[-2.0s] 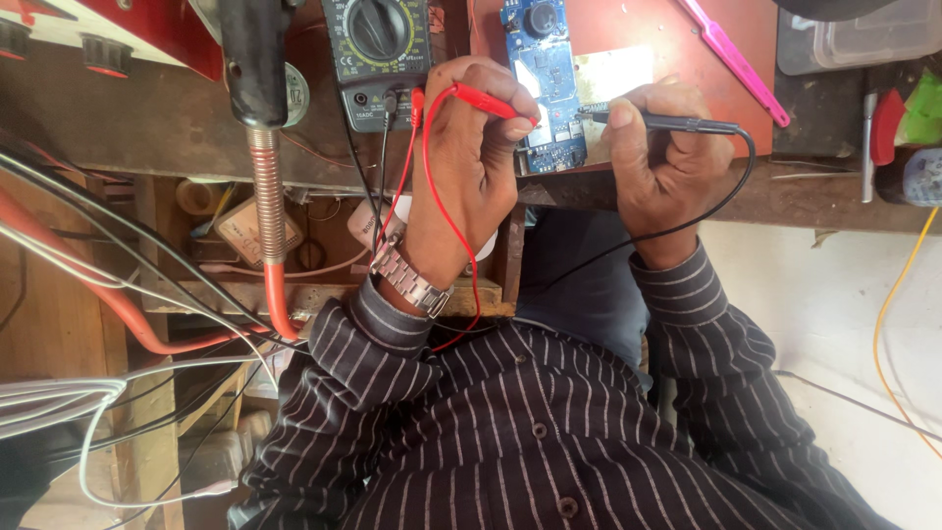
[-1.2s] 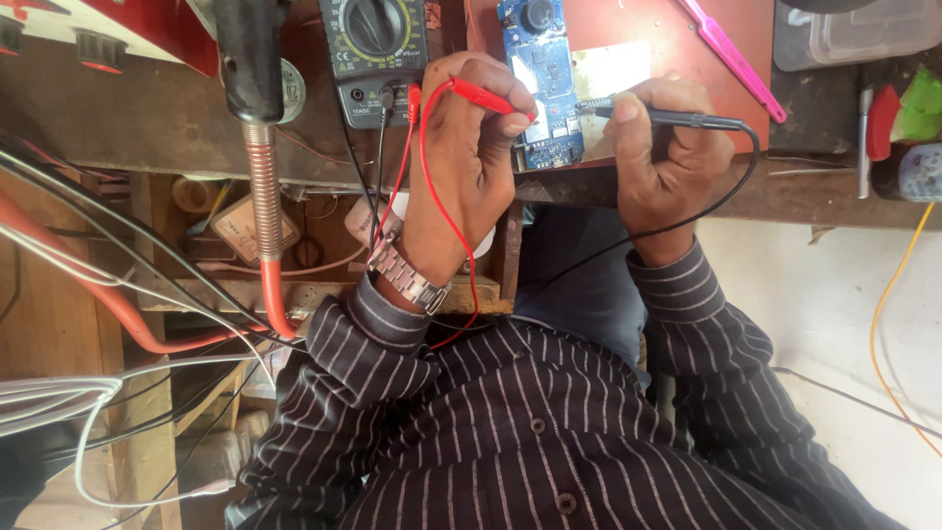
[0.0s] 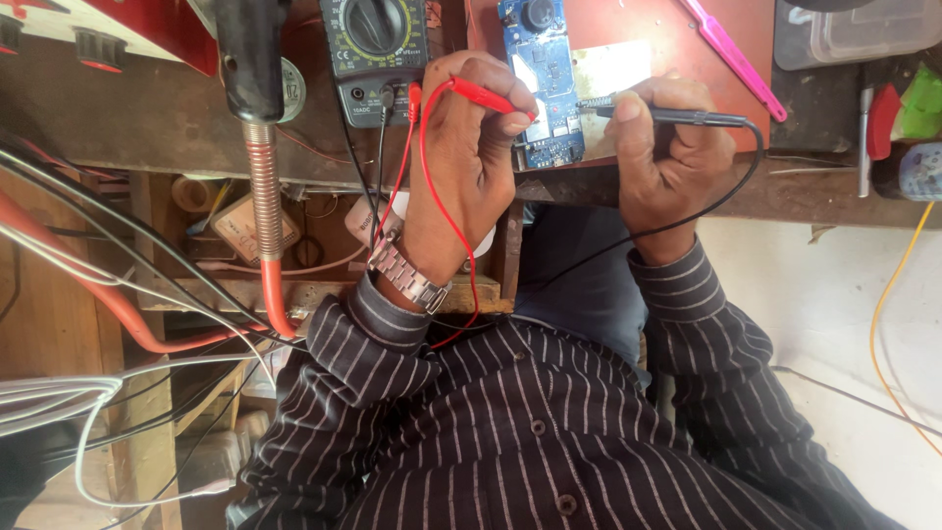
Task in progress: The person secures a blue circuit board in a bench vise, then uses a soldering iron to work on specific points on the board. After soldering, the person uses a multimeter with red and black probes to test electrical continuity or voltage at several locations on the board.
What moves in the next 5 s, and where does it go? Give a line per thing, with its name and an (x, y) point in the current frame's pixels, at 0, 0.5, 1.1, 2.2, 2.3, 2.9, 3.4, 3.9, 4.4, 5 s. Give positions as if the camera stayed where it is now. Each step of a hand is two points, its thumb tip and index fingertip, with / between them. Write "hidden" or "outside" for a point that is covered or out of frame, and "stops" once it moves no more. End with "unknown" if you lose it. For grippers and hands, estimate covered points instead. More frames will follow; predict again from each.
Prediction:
red multimeter probe: (487, 97) (487, 97) (487, 97) (486, 98) (485, 98) (513, 118) (530, 128) stops
left hand: (521, 104)/(523, 102) (518, 107)/(522, 100) (524, 104)/(523, 102) (518, 105)/(521, 102) (517, 105)/(519, 102) (553, 125)/(552, 118) (564, 131)/(562, 120) stops

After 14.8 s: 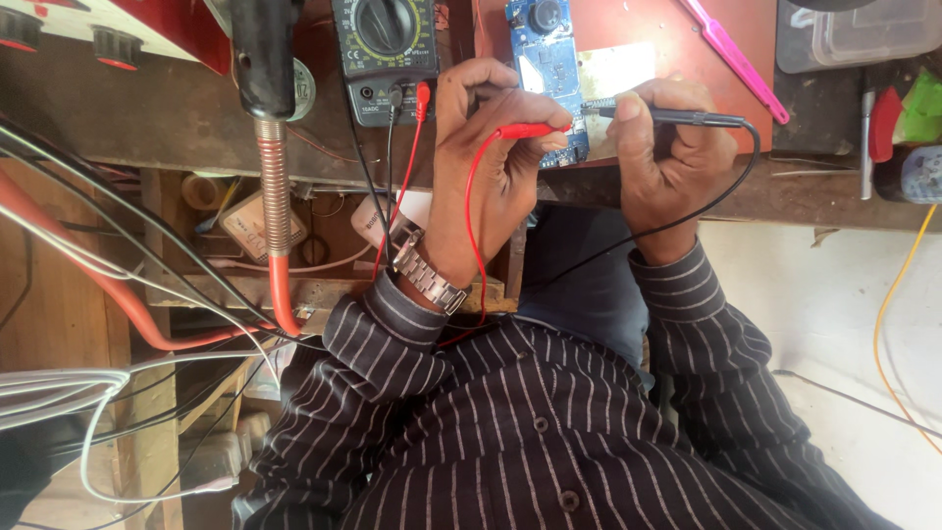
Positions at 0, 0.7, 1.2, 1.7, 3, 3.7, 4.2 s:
red multimeter probe: (531, 131) (530, 126) (532, 124) (445, 189) (382, 155) stops
black multimeter probe: (667, 115) (664, 110) (663, 112) (666, 168) hidden hidden hidden
blue circuit board: (548, 77) (548, 77) (548, 77) (548, 77) (548, 77) (525, 108) (527, 107)
metal circuit board vise: (612, 84) (612, 84) (612, 84) (612, 84) (612, 84) (584, 125) (590, 125)
left hand: (556, 131)/(564, 120) (562, 116)/(559, 108) (570, 117)/(565, 112) (486, 184)/(489, 158) (435, 278)/(418, 231) (535, 214)/(500, 123) (535, 200)/(504, 108)
right hand: (631, 97)/(632, 104) (628, 92)/(634, 95) (629, 97)/(636, 96) (629, 127)/(640, 114) (588, 220)/(587, 194) (616, 140)/(613, 118) (728, 96)/(917, 67)

